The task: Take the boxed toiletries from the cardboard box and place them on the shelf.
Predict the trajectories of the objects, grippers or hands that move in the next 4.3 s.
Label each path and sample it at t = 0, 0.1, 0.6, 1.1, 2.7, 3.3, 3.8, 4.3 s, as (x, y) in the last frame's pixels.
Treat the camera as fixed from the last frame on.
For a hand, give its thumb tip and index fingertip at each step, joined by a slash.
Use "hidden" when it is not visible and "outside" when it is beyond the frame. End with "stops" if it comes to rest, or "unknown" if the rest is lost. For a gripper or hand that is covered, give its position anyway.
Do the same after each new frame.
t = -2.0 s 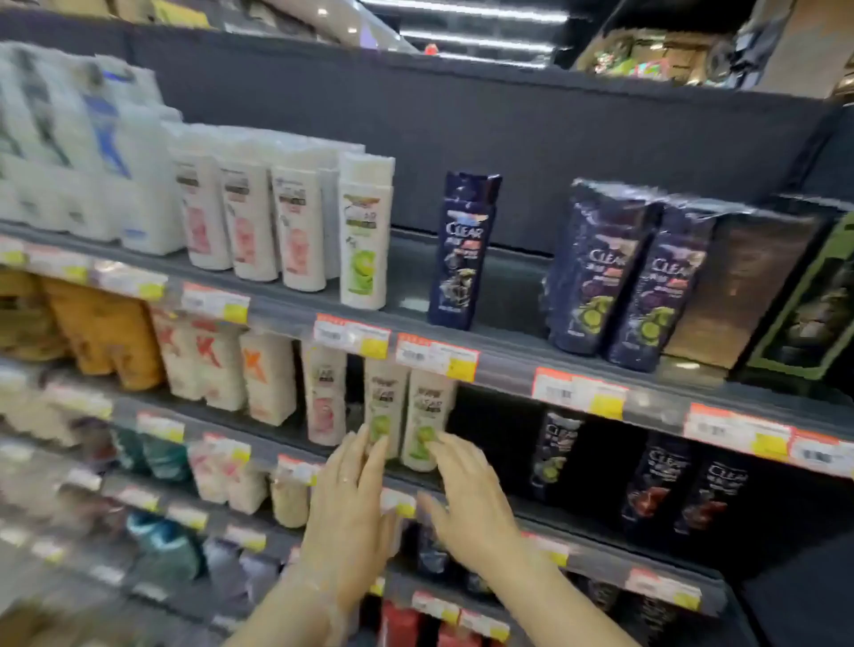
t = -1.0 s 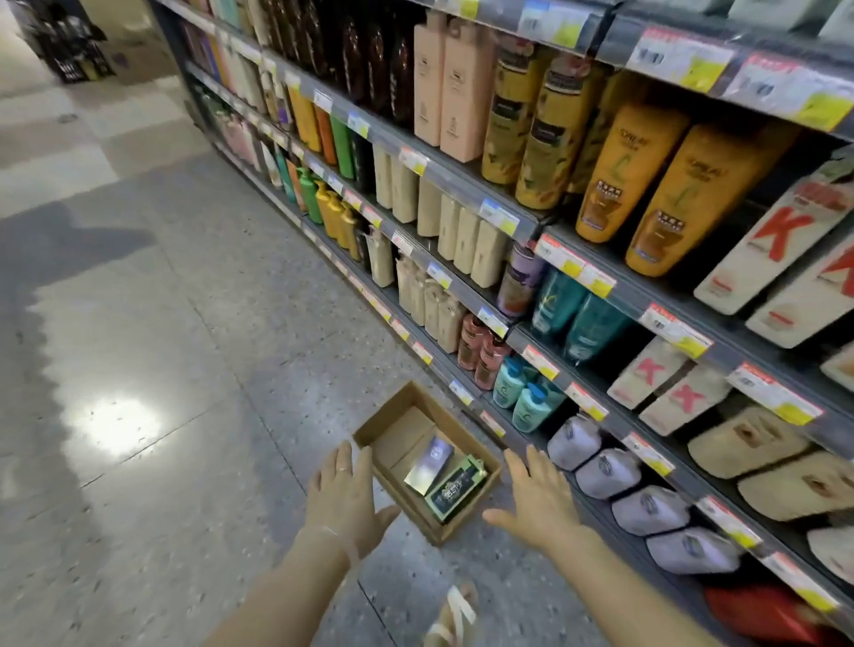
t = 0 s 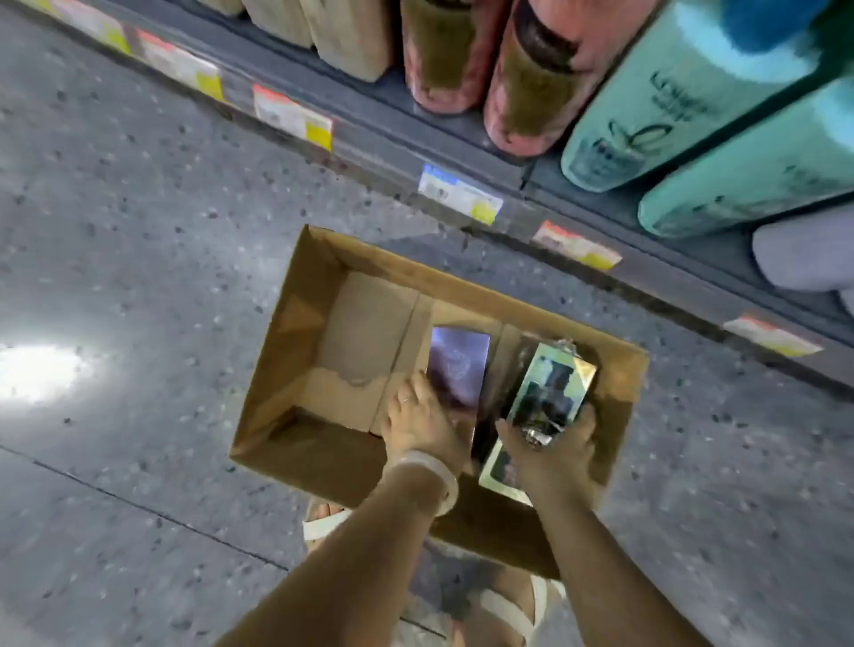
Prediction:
purple-brown toiletry box: (454, 384) (455, 380) (423, 381) (455, 433) hidden hidden hidden hidden
green shampoo box: (539, 416) (540, 417) (544, 414) (836, 524) hidden hidden hidden hidden
left hand: (467, 411)/(413, 366) (483, 408)/(420, 359) (455, 413)/(392, 370) (540, 527)/(354, 363) unknown
right hand: (499, 421)/(586, 400) (497, 422)/(586, 408) (487, 425)/(580, 412) (695, 624)/outside unknown

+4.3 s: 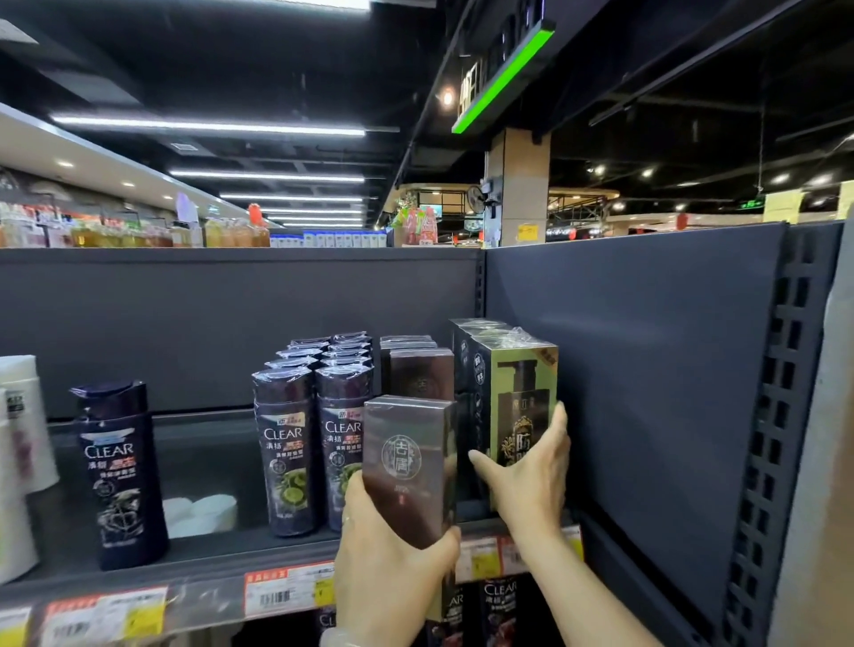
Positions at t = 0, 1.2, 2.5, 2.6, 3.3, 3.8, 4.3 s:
purple-brown toiletry box: (408, 494) (432, 443) stops
navy Clear bottle with lime label: (287, 452) (287, 452) (288, 448) (290, 447) (281, 450) (278, 454) (270, 459)
navy Clear bottle with lime label: (344, 443) (344, 443) (350, 442) (351, 441) (352, 442) (352, 443) (325, 448)
left hand: (469, 515)/(383, 456) (418, 490)/(394, 413) (326, 516)/(280, 480) (324, 514)/(279, 480) (315, 519)/(272, 487) (312, 526)/(272, 481) (125, 578)/(81, 550)
right hand: (470, 451)/(559, 398) (469, 450)/(459, 416) (327, 505)/(379, 445) (326, 499)/(378, 445) (327, 493)/(378, 450) (322, 504)/(381, 451) (248, 525)/(266, 493)

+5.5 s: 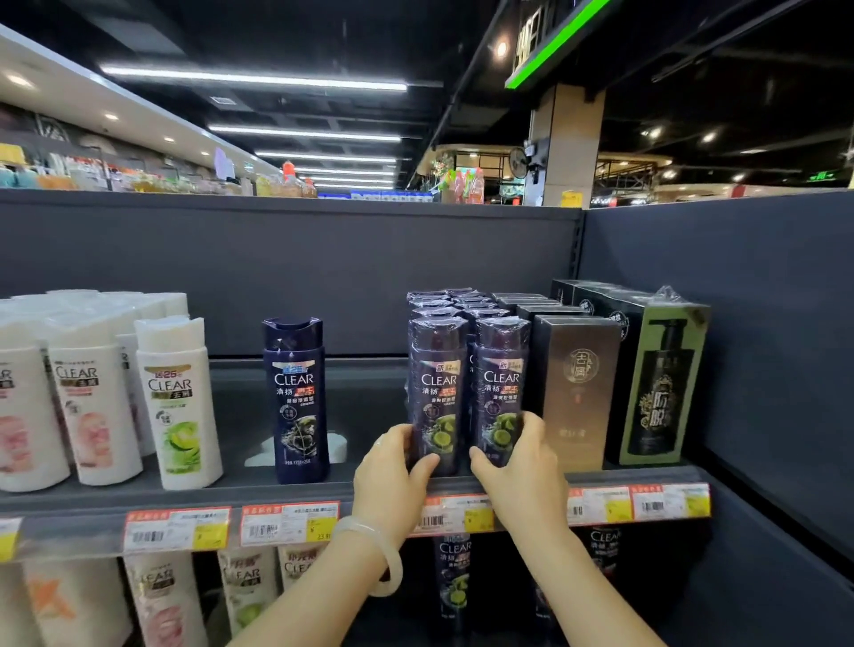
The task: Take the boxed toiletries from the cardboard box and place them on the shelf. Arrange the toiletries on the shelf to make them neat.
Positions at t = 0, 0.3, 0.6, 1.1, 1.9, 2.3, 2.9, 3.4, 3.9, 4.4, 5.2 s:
white Clear bottle with pink label: (16, 407) (16, 407) (16, 407) (16, 407) (45, 399) (35, 402) (11, 401) (27, 401) (28, 402) outside outside
white Clear bottle with pink label: (95, 402) (95, 402) (95, 402) (95, 402) (120, 394) (112, 395) (101, 401) (101, 401) (101, 401) (101, 401) (108, 401)
left hand: (433, 448)/(421, 425) (437, 453)/(426, 425) (413, 485)/(397, 441) (31, 523)/outside (65, 451)/(13, 425) (51, 463)/(2, 424) outside outside outside stops
right hand: (473, 442)/(520, 408) (473, 443)/(523, 408) (455, 476)/(467, 438) (131, 542)/(145, 494) (77, 446)/(148, 409) (61, 451)/(150, 403) outside/(58, 389) outside/(63, 410) outside/(66, 410) outside/(47, 414) (74, 463)/(147, 420)

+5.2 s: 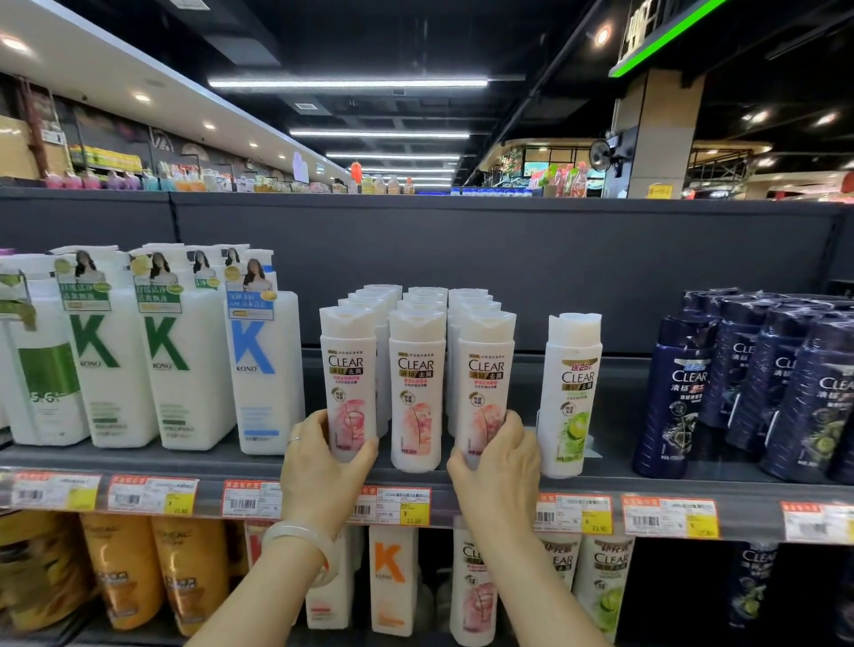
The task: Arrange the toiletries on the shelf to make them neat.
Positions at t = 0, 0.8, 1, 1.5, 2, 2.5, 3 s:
white Clear bottle with lime label: (568, 396) (568, 396) (568, 396) (568, 396) (564, 394) (585, 392) (593, 392)
dark blue Clear bottle with silver emblem: (674, 396) (674, 396) (674, 396) (674, 396) (667, 395) (676, 397) (709, 398)
left hand: (374, 436)/(342, 408) (402, 470)/(369, 427) (447, 485)/(421, 442) (509, 503)/(482, 458) (574, 457)/(529, 427) (579, 446)/(561, 432) (492, 481)/(446, 453)
right hand: (455, 443)/(507, 407) (533, 471)/(576, 432) (533, 448)/(603, 416) (613, 454)/(659, 428) (636, 441)/(681, 426) (643, 440)/(694, 425) (552, 456)/(562, 418)

